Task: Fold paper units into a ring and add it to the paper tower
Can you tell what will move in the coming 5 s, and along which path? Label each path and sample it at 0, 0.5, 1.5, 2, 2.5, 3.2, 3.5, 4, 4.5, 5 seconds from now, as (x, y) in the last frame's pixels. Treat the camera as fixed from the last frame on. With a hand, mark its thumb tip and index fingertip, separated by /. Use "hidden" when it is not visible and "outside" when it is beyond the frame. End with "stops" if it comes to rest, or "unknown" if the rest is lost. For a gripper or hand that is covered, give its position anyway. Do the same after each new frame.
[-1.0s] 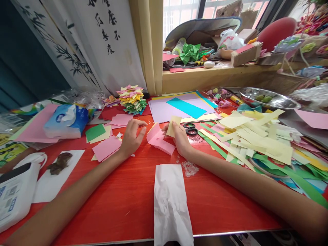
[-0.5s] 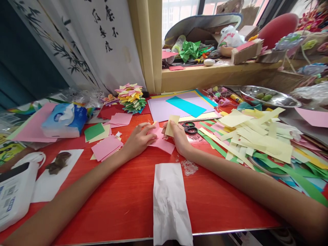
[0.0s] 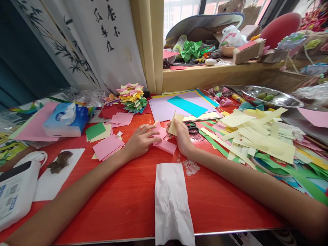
folded pink paper: (162, 139) (157, 130) (146, 123) stops
pale yellow paper piece: (175, 124) (177, 123) (165, 127) (158, 132) (158, 133) (162, 136) stops
left hand: (149, 138)/(161, 140) (143, 130)/(152, 122) (150, 130)/(149, 122) (149, 129)/(151, 125) (147, 129)/(149, 127) (154, 136)/(159, 130) (155, 138)/(161, 132) (154, 137)/(160, 131) (154, 136)/(159, 131) (155, 137)/(160, 134)
right hand: (174, 118)/(168, 126) (177, 118)/(174, 122) (166, 125)/(163, 128) (160, 131)/(160, 137) (162, 126)/(157, 129) (161, 126)/(159, 131) (161, 128)/(159, 131) (160, 129)/(159, 131) (160, 129)/(159, 131) (159, 131)/(159, 134)

